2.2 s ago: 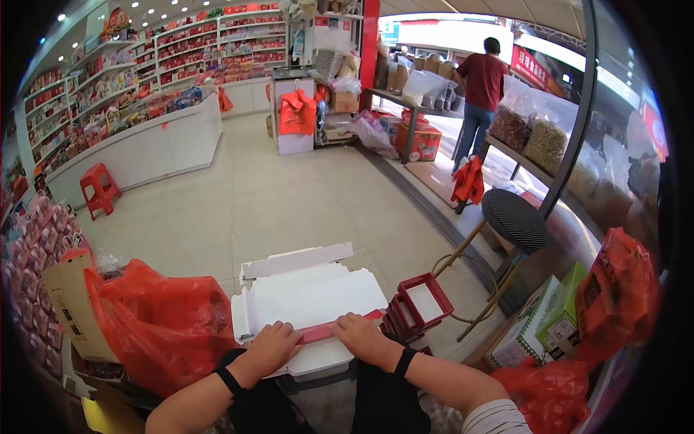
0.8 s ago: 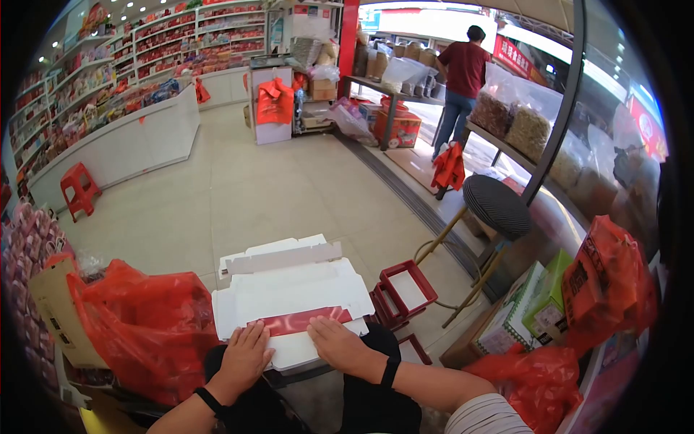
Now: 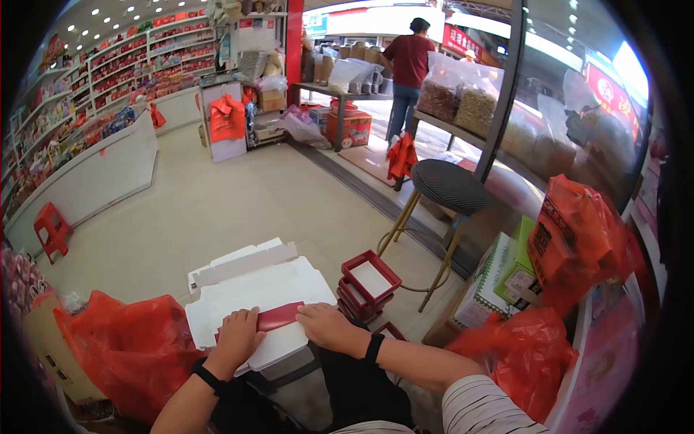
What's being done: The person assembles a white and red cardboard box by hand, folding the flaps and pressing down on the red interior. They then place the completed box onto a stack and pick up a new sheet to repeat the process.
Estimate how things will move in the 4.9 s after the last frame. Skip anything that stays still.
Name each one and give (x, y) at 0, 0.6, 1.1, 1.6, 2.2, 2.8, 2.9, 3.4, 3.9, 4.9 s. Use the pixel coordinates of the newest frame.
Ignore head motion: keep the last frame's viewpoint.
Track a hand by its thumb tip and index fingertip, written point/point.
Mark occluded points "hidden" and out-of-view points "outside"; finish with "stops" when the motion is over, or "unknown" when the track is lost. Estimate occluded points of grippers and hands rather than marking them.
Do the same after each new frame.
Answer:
white and red cardboard box: (258, 291) (258, 292) (258, 304) (242, 309) (248, 298) (248, 297) (248, 297) (248, 298) (248, 297) (245, 287)
left hand: (262, 334)/(255, 317) (235, 328)/(238, 326) (231, 313)/(235, 307) (245, 363)/(241, 351) (245, 329)/(236, 338) (245, 327)/(234, 333) (246, 327)/(234, 333) (246, 326)/(232, 332) (252, 338)/(245, 324) (243, 317)/(237, 306)
right hand: (308, 327)/(298, 317) (316, 312)/(305, 294) (293, 352)/(283, 345) (288, 355)/(275, 346) (275, 318)/(288, 317) (274, 317)/(284, 314) (274, 317)/(283, 313) (275, 316)/(282, 312) (274, 319)/(279, 308) (271, 305)/(276, 297)

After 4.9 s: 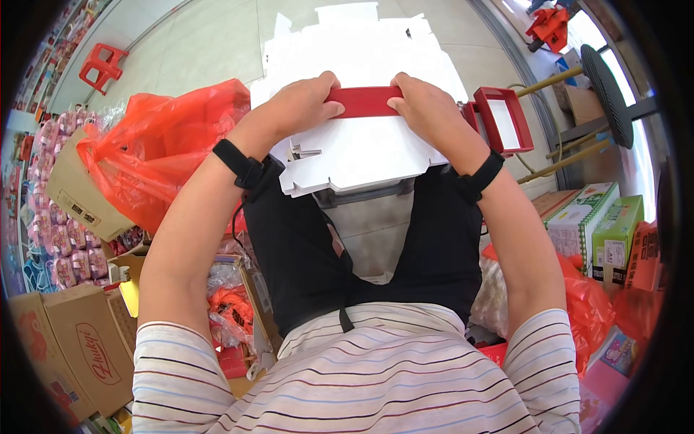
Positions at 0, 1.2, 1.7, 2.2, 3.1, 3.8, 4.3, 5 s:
white and red cardboard box: (356, 65) (355, 63) (357, 63) (349, 86) (334, 95) (349, 96) (357, 112) (366, 128)
left hand: (341, 108)/(334, 91) (365, 148)/(362, 113) (350, 117)/(316, 82) (353, 173)/(353, 153) (357, 164)/(343, 131) (347, 185)/(353, 173) (290, 138)/(282, 121) (308, 179)/(318, 133)
right hand: (391, 100)/(400, 91) (385, 144)/(383, 113) (478, 101)/(474, 85) (438, 105)/(433, 96) (400, 104)/(421, 93) (429, 94)/(432, 106) (425, 100)/(427, 83) (437, 170)/(410, 133)

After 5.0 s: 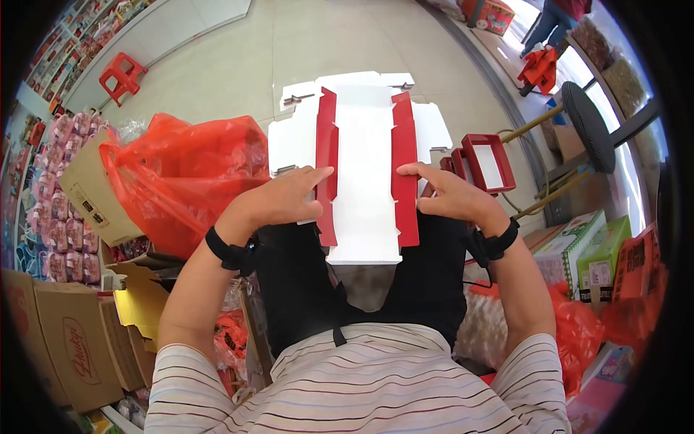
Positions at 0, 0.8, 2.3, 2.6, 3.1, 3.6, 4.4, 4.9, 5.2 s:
white and red cardboard box: (364, 168) (365, 163) (372, 146) (373, 144) (371, 148) (372, 142) (383, 139) (383, 130) (383, 126)
left hand: (315, 206)/(325, 170) (337, 199)/(328, 192) (365, 178)/(368, 172) (365, 176)/(368, 171) (322, 211)/(332, 196) (331, 213)/(342, 193) (355, 195)/(382, 180) (362, 186)/(374, 169) (368, 175)/(360, 138)
right hand: (421, 204)/(400, 173) (403, 210)/(403, 195) (404, 179)/(400, 173) (408, 182)/(403, 173) (402, 179)/(405, 178) (403, 178)/(407, 177) (414, 195)/(410, 186) (402, 184)/(407, 181) (402, 173)/(418, 184)

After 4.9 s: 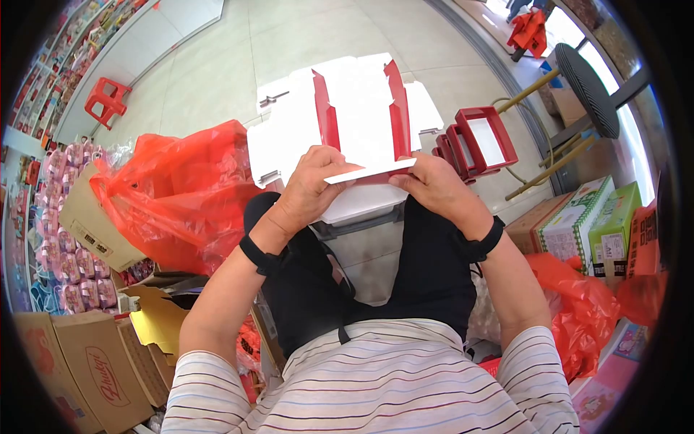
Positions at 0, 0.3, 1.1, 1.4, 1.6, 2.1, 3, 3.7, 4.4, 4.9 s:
white and red cardboard box: (362, 122) (361, 117) (361, 122) (358, 120) (357, 120) (354, 121) (347, 127) (354, 170) (350, 158) (350, 150)
left hand: (348, 184)/(358, 165) (352, 172)/(338, 134) (353, 186)/(352, 174) (352, 187)/(351, 175) (345, 183)/(343, 171) (342, 187)/(344, 177) (377, 170)/(366, 151) (303, 206)/(314, 175) (329, 176)/(324, 175) (339, 163)/(337, 165)
right hand: (389, 178)/(396, 172) (388, 165)/(409, 174) (393, 186)/(396, 169) (391, 182)/(396, 170) (393, 182)/(399, 170) (393, 181)/(401, 172) (357, 223)/(355, 198) (413, 190)/(392, 170) (389, 188)/(390, 179) (373, 165)/(384, 165)

